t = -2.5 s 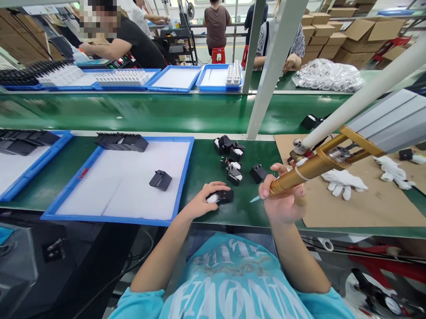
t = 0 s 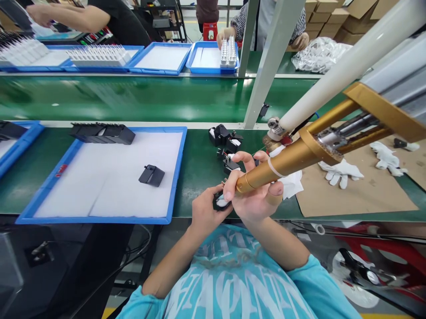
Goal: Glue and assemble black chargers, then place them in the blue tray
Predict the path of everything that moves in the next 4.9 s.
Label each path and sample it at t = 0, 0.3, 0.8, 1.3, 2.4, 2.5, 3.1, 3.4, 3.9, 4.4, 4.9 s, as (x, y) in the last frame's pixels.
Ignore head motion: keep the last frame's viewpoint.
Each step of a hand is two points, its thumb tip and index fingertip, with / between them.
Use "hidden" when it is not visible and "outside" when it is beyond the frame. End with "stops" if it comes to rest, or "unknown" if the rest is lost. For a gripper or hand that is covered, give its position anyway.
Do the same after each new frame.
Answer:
gold glue dispenser with blue tip: (303, 151) (307, 150) (315, 154) (320, 155) (319, 156) (318, 156) (317, 155) (315, 158) (319, 160) (317, 177) (323, 160)
black charger: (222, 201) (215, 194) (218, 188) (224, 191) (211, 194) (206, 196) (156, 180) (151, 162) (148, 153) (146, 144) (143, 136)
black charger: (152, 175) (152, 175) (152, 175) (152, 175) (152, 175) (152, 175) (148, 172) (143, 157) (141, 149) (138, 142) (136, 135)
black charger: (264, 111) (264, 111) (264, 111) (264, 111) (264, 111) (264, 111) (264, 111) (264, 111) (264, 111) (187, 72) (202, 179)
left hand: (231, 200)/(223, 190) (223, 198)/(216, 190) (223, 188)/(224, 184) (219, 193)/(227, 175) (204, 182)/(210, 180) (199, 181)/(207, 180) (165, 181)/(164, 173) (160, 160)/(156, 153) (150, 125)/(142, 110) (174, 110)/(174, 104) (203, 184)/(200, 178)
right hand: (282, 183)/(256, 160) (297, 177)/(267, 153) (307, 177)/(282, 157) (312, 178)/(285, 162) (314, 176)/(290, 160) (313, 176)/(290, 162) (307, 175)/(286, 159) (305, 175)/(286, 164) (309, 178)/(290, 163) (311, 196)/(278, 177) (312, 180)/(297, 160)

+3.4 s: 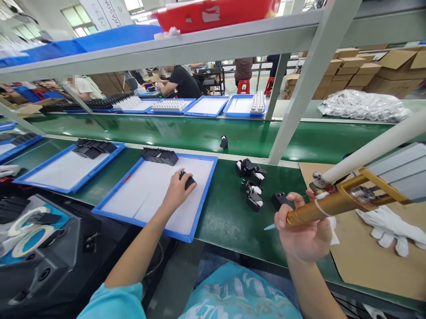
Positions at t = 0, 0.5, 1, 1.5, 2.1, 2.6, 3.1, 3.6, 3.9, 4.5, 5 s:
gold glue dispenser with blue tip: (336, 202) (342, 205) (348, 226) (348, 206) (347, 206) (337, 201) (317, 194) (322, 197) (321, 195) (318, 196) (330, 196)
black charger: (188, 182) (187, 174) (186, 167) (186, 160) stops
black charger: (183, 176) (182, 170) (181, 164) (180, 159) stops
black charger: (224, 143) (224, 143) (227, 128) (233, 200) (236, 223) (233, 231) (234, 232) (234, 233) (235, 230) (241, 231) (237, 217)
left hand: (193, 181)/(192, 175) (192, 153)/(188, 142) (210, 143)/(211, 138) (226, 210)/(224, 203) (239, 228)/(240, 215) (234, 238)/(231, 220) (239, 238)/(234, 224) (240, 237)/(236, 224) (242, 234)/(237, 222) (249, 234)/(245, 222) (243, 225)/(240, 209)
right hand: (327, 217)/(307, 203) (332, 222)/(312, 203) (340, 244)/(302, 217) (337, 225)/(320, 202) (330, 225)/(313, 206) (321, 220)/(302, 196) (299, 215)/(273, 191) (302, 217)/(276, 196) (300, 216)/(276, 189) (299, 219)/(272, 198) (322, 219)/(295, 200)

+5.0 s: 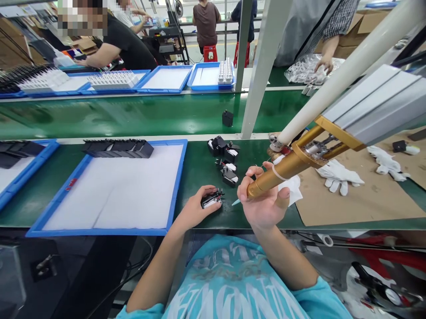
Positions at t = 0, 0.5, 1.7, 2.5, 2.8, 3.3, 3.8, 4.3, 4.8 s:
gold glue dispenser with blue tip: (295, 161) (292, 164) (298, 166) (302, 161) (301, 159) (303, 166) (316, 164) (314, 168) (293, 168)
black charger: (211, 200) (212, 199) (210, 206) (171, 170) (134, 145) (140, 147) (147, 149) (156, 151) (156, 151)
black charger: (228, 118) (228, 118) (228, 118) (228, 118) (228, 118) (163, 105) (182, 132) (211, 211) (218, 215)
left hand: (220, 205)/(216, 190) (214, 199)/(219, 194) (206, 192)/(212, 191) (180, 168)/(176, 162) (159, 146)/(155, 142) (176, 120)/(158, 107) (186, 153)/(182, 136) (213, 220)/(217, 196) (220, 218)/(215, 203)
right hand: (288, 186)/(264, 171) (288, 183)/(266, 171) (294, 184)/(273, 169) (293, 178)/(274, 162) (290, 174)/(273, 160) (296, 176)/(276, 161) (301, 178)/(285, 162) (303, 191)/(285, 174) (276, 197)/(259, 171)

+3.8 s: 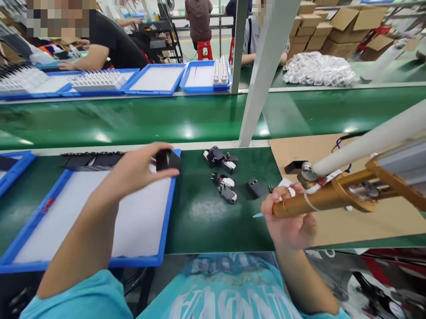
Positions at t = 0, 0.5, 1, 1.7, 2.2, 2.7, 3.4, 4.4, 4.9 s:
gold glue dispenser with blue tip: (331, 195) (332, 205) (308, 209) (310, 210) (312, 208) (307, 210) (300, 209) (314, 207) (313, 205)
black charger: (168, 161) (208, 242) (216, 244) (216, 244) (214, 243) (218, 244) (221, 240) (216, 233) (220, 235)
left hand: (179, 171)/(173, 150) (211, 245)/(214, 217) (218, 241)/(213, 223) (225, 245)/(216, 233) (222, 244)/(218, 229) (222, 245)/(225, 229) (225, 241)/(223, 225) (222, 230)/(219, 209) (217, 232)/(224, 213)
right hand: (313, 211)/(292, 187) (318, 232)/(294, 206) (287, 248)/(264, 205) (278, 243)/(258, 211) (285, 244)/(259, 201) (287, 244)/(262, 216) (282, 247)/(255, 201) (305, 239)/(272, 206) (306, 233)/(276, 210)

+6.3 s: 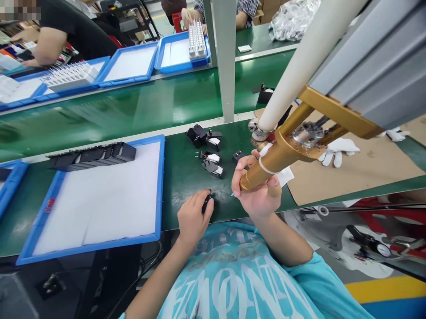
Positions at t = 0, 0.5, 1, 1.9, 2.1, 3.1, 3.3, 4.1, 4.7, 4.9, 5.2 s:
gold glue dispenser with blue tip: (283, 152) (287, 144) (298, 124) (302, 116) (302, 116) (304, 110) (304, 108) (308, 93) (292, 65) stops
black charger: (207, 202) (200, 203) (188, 210) (180, 214) (180, 215) (185, 215) (185, 211) (185, 198) stops
left hand: (210, 201)/(211, 192) (198, 195)/(199, 185) (175, 196)/(193, 185) (174, 196)/(193, 190) (173, 198)/(192, 190) (173, 207)/(184, 191) (176, 203)/(183, 189) (182, 192)/(184, 184) (175, 192)/(182, 184) (175, 193)/(182, 185) (180, 194)/(184, 185)
right hand: (274, 173)/(255, 164) (274, 169)/(261, 154) (273, 158)/(268, 138) (271, 156)/(271, 135) (272, 156)/(272, 135) (274, 151)/(274, 132) (274, 149)/(274, 131) (266, 145)/(281, 124) (264, 138)/(276, 120) (233, 130)/(242, 104) (150, 121)/(145, 105)

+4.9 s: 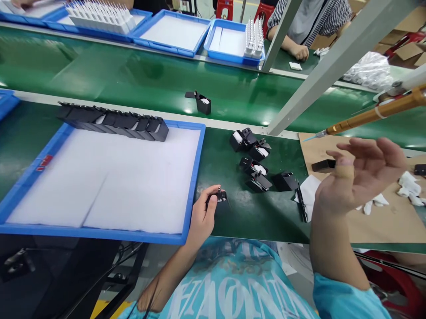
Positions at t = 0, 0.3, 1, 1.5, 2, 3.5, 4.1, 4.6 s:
black charger: (218, 199) (220, 202) (220, 204) (231, 227) (236, 233) stops
black charger: (203, 105) (203, 105) (221, 153) (239, 193) stops
left hand: (214, 196)/(219, 187) (218, 199)/(221, 188) (217, 198)/(218, 185) (235, 231)/(234, 215) (237, 239)/(235, 215) (232, 233)/(239, 211) (238, 246)/(231, 214) (219, 231)/(222, 217)
right hand: (341, 161)/(379, 142) (209, 108)/(209, 88) (227, 156)/(230, 154) (246, 220)/(242, 207) (238, 229)/(238, 224) (238, 232)/(239, 227) (241, 237)/(243, 210) (241, 247)/(236, 218)

